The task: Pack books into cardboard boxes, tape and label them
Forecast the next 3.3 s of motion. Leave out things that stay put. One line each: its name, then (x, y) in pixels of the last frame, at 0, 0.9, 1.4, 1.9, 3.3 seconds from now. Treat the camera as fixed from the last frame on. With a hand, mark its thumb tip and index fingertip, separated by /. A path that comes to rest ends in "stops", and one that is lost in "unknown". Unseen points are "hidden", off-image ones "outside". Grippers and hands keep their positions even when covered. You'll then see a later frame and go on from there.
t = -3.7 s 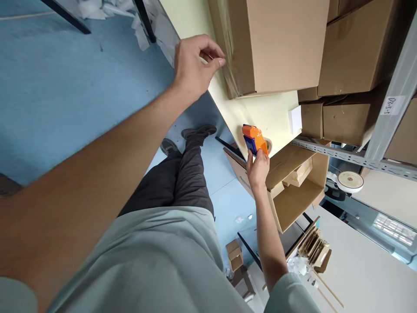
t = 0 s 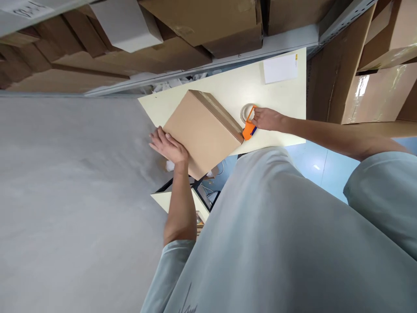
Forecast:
taped cardboard box: (201, 133) (194, 135) (197, 130) (197, 129) (174, 164)
orange and blue tape dispenser: (249, 123) (267, 129) (252, 90) (252, 97) outside
left hand: (167, 134)/(162, 127) (238, 126)/(225, 116) (245, 136)/(234, 123) (243, 135)/(238, 121) (148, 108)/(140, 75)
right hand: (259, 120)/(255, 124) (274, 129)/(267, 131) (264, 96)/(263, 100) (246, 104)/(260, 104) unknown

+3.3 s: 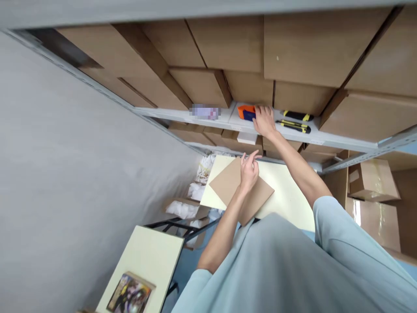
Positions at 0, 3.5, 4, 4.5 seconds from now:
taped cardboard box: (240, 190) (248, 179) (255, 180) (259, 178)
left hand: (252, 162)/(259, 153) (228, 200)/(228, 194) (232, 179)/(234, 181) unknown
right hand: (253, 119)/(253, 110) (278, 204)/(272, 197) (284, 183)/(286, 181) (283, 196)/(286, 186)

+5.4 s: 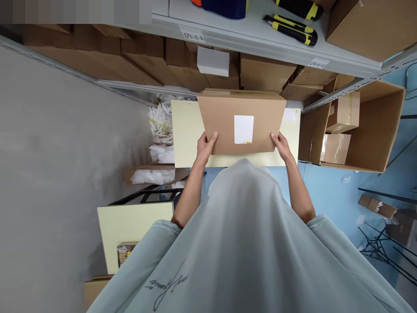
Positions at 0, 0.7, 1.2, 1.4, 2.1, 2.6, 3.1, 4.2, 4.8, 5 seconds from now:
taped cardboard box: (242, 123) (236, 125) (232, 123) stops
white label with yellow logo: (291, 115) (291, 115) (291, 115) (283, 115) (281, 116) (284, 115) (291, 112) (303, 117) stops
left hand: (217, 133)/(215, 132) (211, 128)/(209, 132) (280, 122)/(277, 112) (277, 121)/(275, 117) (272, 119)/(271, 117) (275, 115)/(274, 118) (281, 115)/(283, 115) (291, 121)/(290, 113) (287, 122)/(289, 114) (287, 120)/(290, 114)
right hand: (271, 133)/(268, 130) (262, 131)/(262, 134) (293, 118)/(289, 122) (290, 119)/(289, 119) (287, 120)/(287, 118) (288, 115)/(289, 115) (285, 107)/(283, 110) (311, 110)/(305, 116) (308, 110)/(304, 113) (309, 109)/(306, 112)

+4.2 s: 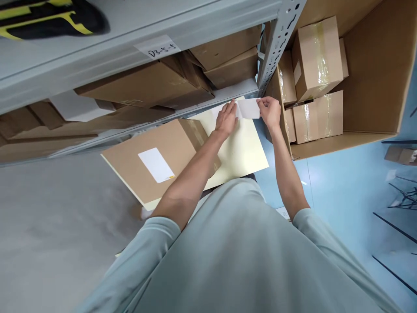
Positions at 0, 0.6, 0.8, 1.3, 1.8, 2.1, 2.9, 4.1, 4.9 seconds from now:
white label with yellow logo: (250, 109) (248, 105) (248, 104) (272, 110) (196, 154) (141, 203) outside (31, 280) (60, 255)
left hand: (241, 117)/(238, 104) (237, 119)/(238, 105) (236, 117)/(240, 104) (243, 118)/(242, 106) (185, 158)/(199, 157) (120, 212)/(154, 200) outside/(25, 289) (52, 294)/(74, 272) (82, 244)/(86, 240)
right hand: (255, 95)/(255, 103) (255, 93)/(254, 99) (256, 91)/(255, 97) (279, 99)/(270, 104) (199, 184)/(197, 181) (156, 218)/(140, 184) outside (91, 247)/(91, 217) (52, 274)/(65, 269)

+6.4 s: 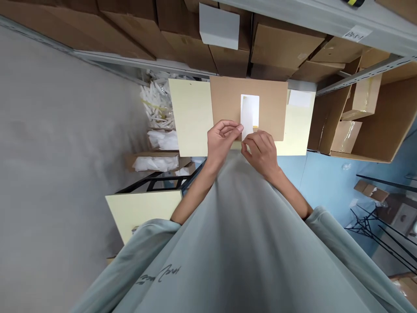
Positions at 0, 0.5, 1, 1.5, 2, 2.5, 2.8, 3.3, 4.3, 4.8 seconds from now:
white label with yellow logo: (248, 119) (251, 115) (254, 108) (254, 106) (250, 110) stops
left hand: (246, 126)/(236, 127) (245, 120)/(236, 126) (245, 109)/(235, 113) (245, 105)/(238, 109) (244, 109)/(239, 114) (242, 110)/(239, 114) (244, 109)/(240, 114) (244, 110)/(240, 115) (246, 122)/(241, 113) (245, 114)/(240, 112)
right hand: (243, 142)/(240, 147) (261, 125)/(259, 128) (263, 114)/(263, 118) (261, 109)/(262, 113) (256, 111)/(258, 116) (256, 111)/(258, 116) (256, 111)/(258, 117) (257, 111)/(258, 116) (251, 118)/(257, 115) (252, 107)/(257, 113)

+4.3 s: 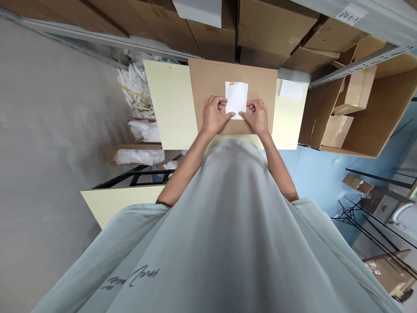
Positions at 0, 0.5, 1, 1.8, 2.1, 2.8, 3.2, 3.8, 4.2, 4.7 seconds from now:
taped cardboard box: (233, 97) (233, 97) (233, 97) (233, 97) (233, 97) (247, 108) (273, 132) (344, 182) (398, 171) (416, 139)
white label with yellow logo: (236, 100) (236, 100) (236, 101) (237, 103) (237, 103) (250, 107) (283, 137) (353, 186) hidden hidden
left hand: (232, 114)/(227, 104) (232, 106)/(226, 103) (228, 81)/(222, 94) (237, 119)/(230, 93) (236, 119)/(225, 88) unknown
right hand: (239, 110)/(245, 107) (239, 97)/(245, 105) unknown

